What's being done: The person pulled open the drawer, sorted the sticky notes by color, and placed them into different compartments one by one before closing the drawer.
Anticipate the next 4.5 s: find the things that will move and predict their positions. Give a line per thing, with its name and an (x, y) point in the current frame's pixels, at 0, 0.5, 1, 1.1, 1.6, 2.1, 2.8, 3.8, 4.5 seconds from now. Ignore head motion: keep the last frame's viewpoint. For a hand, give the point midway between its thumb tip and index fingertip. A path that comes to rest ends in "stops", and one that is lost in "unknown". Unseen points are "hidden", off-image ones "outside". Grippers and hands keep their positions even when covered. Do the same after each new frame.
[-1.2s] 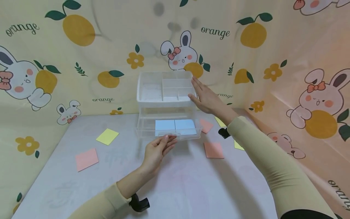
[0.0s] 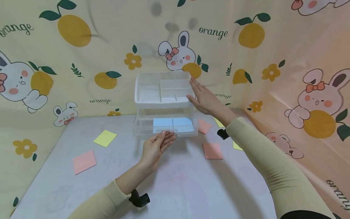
clear plastic drawer: (166, 126) (166, 124) (165, 121) (165, 121) (165, 118) (164, 115) stops
left hand: (171, 131) (171, 128) (170, 125) (170, 124) (170, 121) (170, 118) (170, 114) (170, 113) (170, 128)

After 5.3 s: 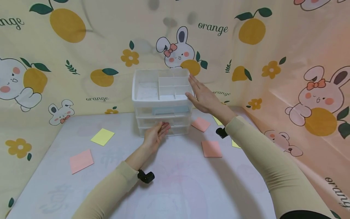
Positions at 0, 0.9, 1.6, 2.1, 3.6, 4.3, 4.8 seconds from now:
clear plastic drawer: (164, 122) (164, 123) (164, 126) (165, 129) (167, 137) stops
left hand: (167, 122) (168, 124) (168, 129) (169, 134) (170, 149) (169, 151) (166, 162)

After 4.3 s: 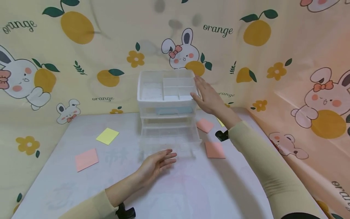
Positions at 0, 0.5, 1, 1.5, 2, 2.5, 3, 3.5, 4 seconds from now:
pink sticky note pad: (215, 150) (215, 150) (215, 150) (215, 150) (215, 150) (215, 150) (215, 150) (216, 151) (217, 139)
left hand: (173, 151) (170, 162) (152, 135) (142, 101) (147, 91) unknown
right hand: (196, 85) (208, 92) (223, 115) (222, 136) (218, 147) (218, 147) (218, 146) (220, 143) (224, 132)

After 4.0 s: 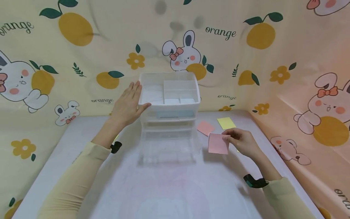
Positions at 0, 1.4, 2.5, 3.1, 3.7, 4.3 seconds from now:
pink sticky note pad: (218, 144) (169, 133) (152, 144) stops
right hand: (225, 136) (177, 126) (159, 136) (160, 135) (162, 137) (163, 134)

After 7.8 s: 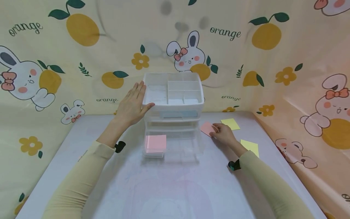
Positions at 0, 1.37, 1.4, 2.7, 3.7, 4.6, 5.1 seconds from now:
pink sticky note pad: (208, 129) (209, 129) (209, 129) (213, 125) (214, 119) (188, 129) (181, 137)
right hand: (215, 128) (215, 127) (216, 126) (223, 120) (225, 117) (197, 127) (189, 132)

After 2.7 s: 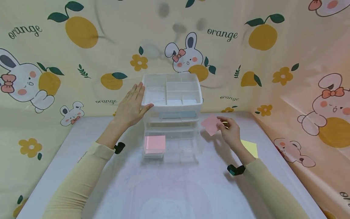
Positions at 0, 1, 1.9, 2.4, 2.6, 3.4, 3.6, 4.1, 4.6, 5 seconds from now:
pink sticky note pad: (211, 125) (212, 119) (187, 129) (179, 137) (179, 139) (178, 140) (177, 140) (177, 142) stops
right hand: (221, 120) (223, 116) (196, 127) (188, 132) (186, 134) (182, 136) stops

